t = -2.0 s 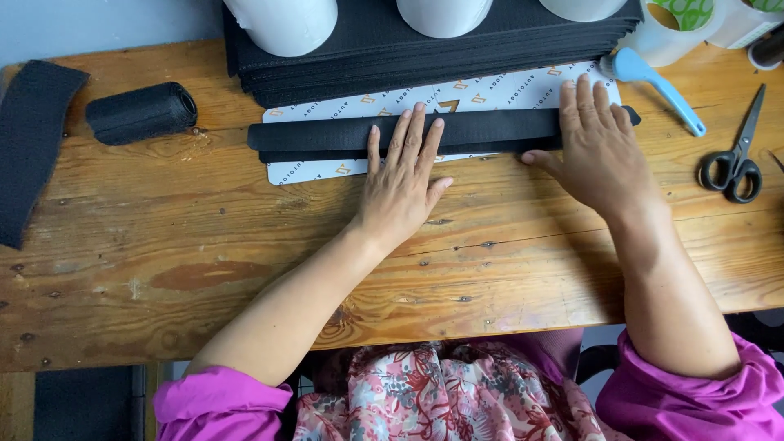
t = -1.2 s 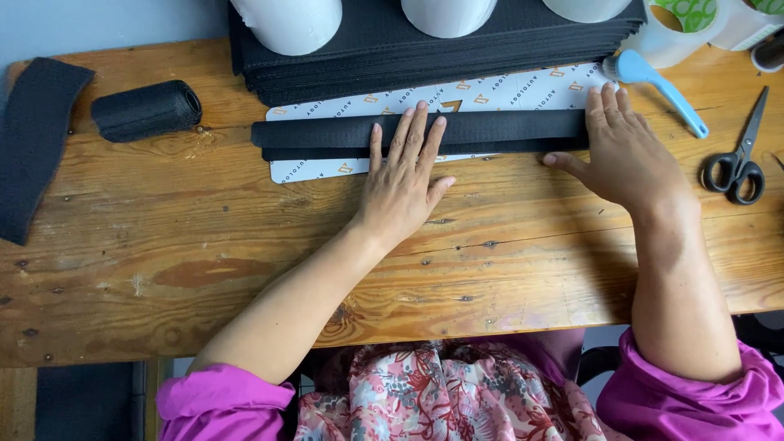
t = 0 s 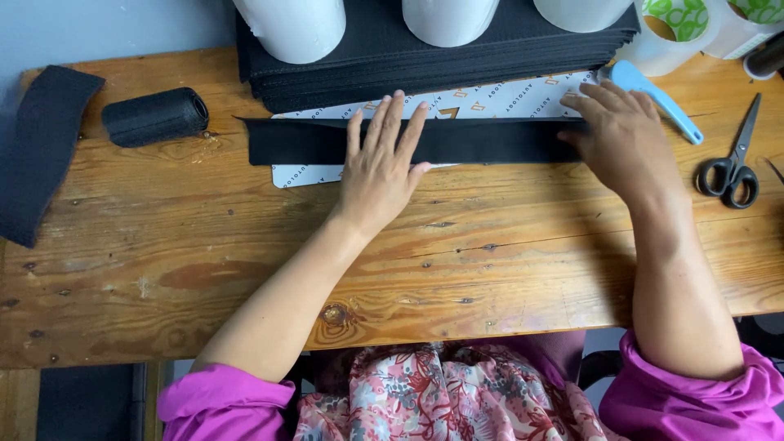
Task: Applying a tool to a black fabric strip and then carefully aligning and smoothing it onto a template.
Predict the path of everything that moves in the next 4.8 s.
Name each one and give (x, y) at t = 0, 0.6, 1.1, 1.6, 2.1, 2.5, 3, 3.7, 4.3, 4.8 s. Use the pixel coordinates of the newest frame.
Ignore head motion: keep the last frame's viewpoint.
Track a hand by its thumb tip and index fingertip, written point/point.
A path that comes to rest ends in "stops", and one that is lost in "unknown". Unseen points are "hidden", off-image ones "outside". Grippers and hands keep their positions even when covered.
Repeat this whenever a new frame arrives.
long black fabric strip: (441, 141) (469, 127) (476, 115) (466, 113) (467, 112) (464, 120) (467, 111) (455, 117) (458, 109) (448, 108)
left hand: (429, 165)/(424, 104) (346, 140)/(335, 112) (294, 137)/(295, 110) (273, 120)/(262, 109) (276, 122)/(259, 105) (263, 124)/(254, 122) (281, 125)/(276, 105) (224, 107)/(259, 117) (273, 122)/(264, 103) (264, 116)/(257, 98)
right hand: (567, 138)/(565, 98) (629, 81)/(629, 72) (648, 66)/(651, 63) (647, 76)/(683, 74) (664, 87)/(678, 73) (649, 92)/(659, 97) (670, 76)/(672, 87) (666, 100)/(644, 97) (640, 85)/(662, 68) (632, 88)/(646, 53)

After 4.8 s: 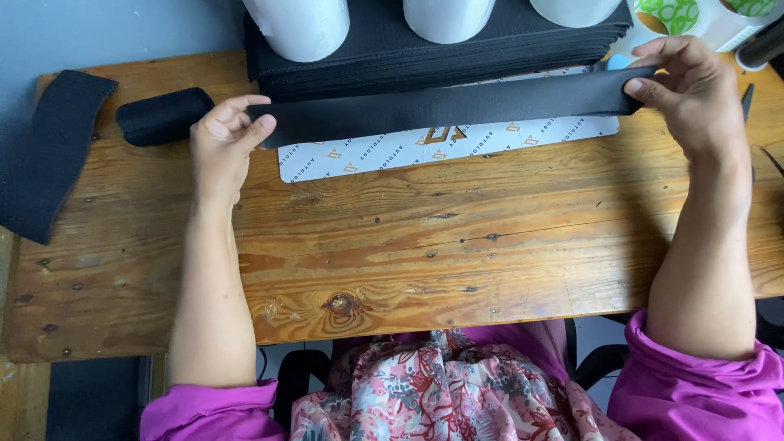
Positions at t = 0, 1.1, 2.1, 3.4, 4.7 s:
long black fabric strip: (451, 107) (468, 113) (464, 112) (464, 127) (455, 119)
left hand: (274, 117)/(267, 100) (303, 121)/(296, 108) (302, 122)/(299, 110) (312, 126)/(311, 112) (276, 117)/(273, 106)
right hand: (628, 85)/(641, 51) (620, 86)/(634, 68) (626, 92)/(627, 78) (607, 107)/(619, 106) (634, 95)/(631, 99)

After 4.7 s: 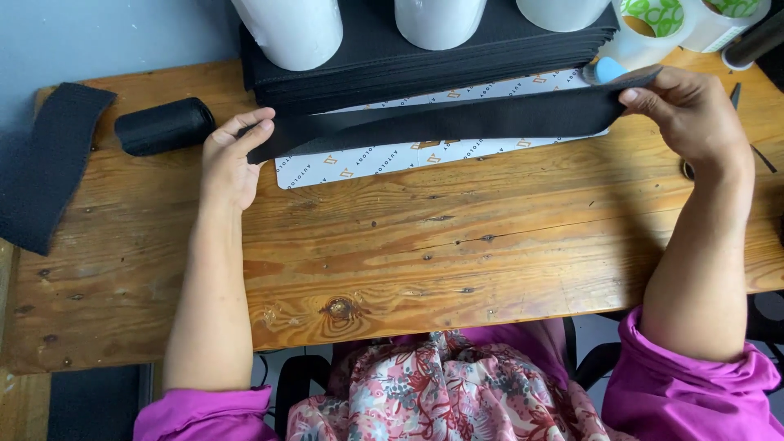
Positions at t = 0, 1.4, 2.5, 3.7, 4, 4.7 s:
left hand: (271, 123)/(268, 112) (239, 139)/(258, 98) (270, 124)/(267, 120) (278, 125)/(273, 135) (272, 121)/(262, 108) (289, 138)/(287, 114)
right hand: (622, 94)/(620, 99) (653, 74)/(659, 76) (656, 86)/(657, 85) (637, 89)/(649, 77) (632, 96)/(649, 88) (635, 84)/(654, 79)

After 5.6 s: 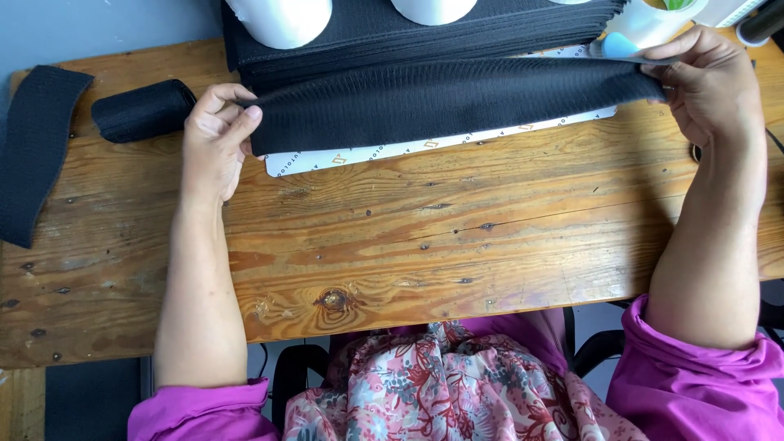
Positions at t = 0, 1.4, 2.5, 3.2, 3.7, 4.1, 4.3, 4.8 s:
long black fabric strip: (456, 98) (457, 105) (451, 100) (441, 105) (442, 93) (446, 92) (442, 99) (431, 100)
left hand: (259, 109)/(251, 99) (262, 129)/(262, 120) (256, 114)/(252, 84) (255, 116)/(247, 97) (241, 102)/(255, 97) (230, 98)/(252, 102) (260, 120)/(258, 117) (256, 119)/(241, 90)
right hand: (643, 67)/(653, 54) (644, 53)/(653, 58) (682, 32)/(644, 76) (608, 87)/(622, 61) (642, 56)/(622, 51) (626, 64)/(626, 52) (613, 67)/(621, 61) (602, 65)/(598, 55)

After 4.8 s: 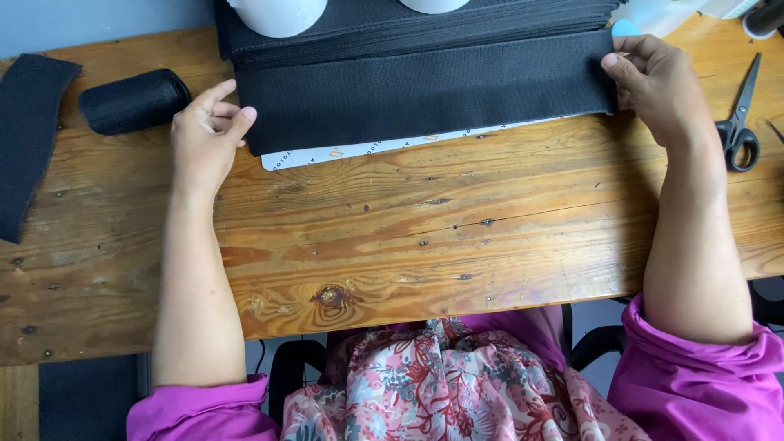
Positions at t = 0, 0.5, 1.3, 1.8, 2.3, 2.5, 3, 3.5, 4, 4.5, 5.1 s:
long black fabric strip: (431, 92) (438, 90) (438, 102) (435, 94) (431, 90) (435, 90) (430, 79) (417, 88) (423, 85) (416, 68) outside
left hand: (251, 111)/(235, 81) (257, 121)/(241, 85) (259, 125)/(245, 122) (248, 119)/(238, 104) (244, 111)/(237, 94) (256, 120)/(242, 94) (242, 102)/(236, 102) (227, 95)/(215, 85) (237, 108)/(232, 82) (222, 107)/(213, 72) outside
right hand: (606, 57)/(602, 47) (612, 56)/(614, 35) (609, 69)/(624, 47) (615, 65)/(640, 47) (610, 61)/(633, 55) (612, 57)/(635, 52) (610, 53)/(616, 49) (607, 57)/(622, 38) (617, 32)/(615, 12) (621, 16)/outside outside

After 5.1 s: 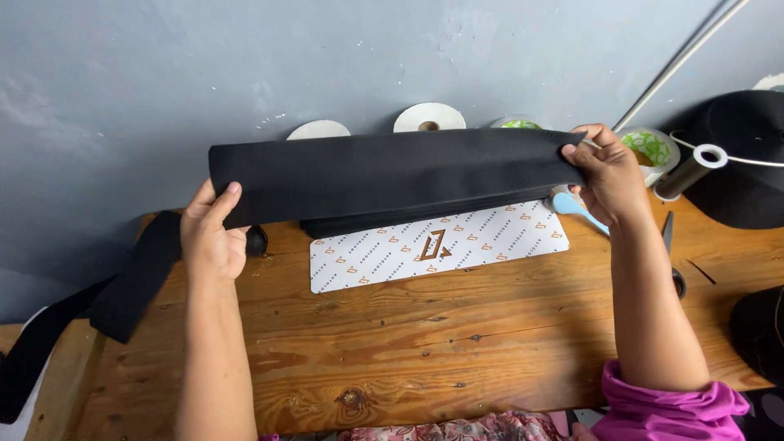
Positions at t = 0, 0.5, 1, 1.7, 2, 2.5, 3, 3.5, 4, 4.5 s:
long black fabric strip: (398, 172) (418, 146) (402, 162) (363, 166) (385, 209) (426, 246) (435, 243) (431, 244) stops
left hand: (238, 185)/(236, 167) (248, 157)/(253, 134) (299, 182)/(306, 172) (260, 196)/(257, 190) (289, 246)/(291, 235) (312, 266)/(294, 241) (327, 268)/(331, 242) (325, 271)/(334, 241) (385, 272)/(409, 249) (432, 263)/(448, 236)
right hand: (566, 148)/(576, 141) (591, 134)/(603, 126) (569, 145)/(575, 135) (577, 140)/(540, 139) (542, 182)/(536, 184) (546, 224)/(541, 231) (548, 227)/(561, 203) (546, 228)/(550, 211) (544, 232)/(549, 214) (530, 234)/(548, 215)

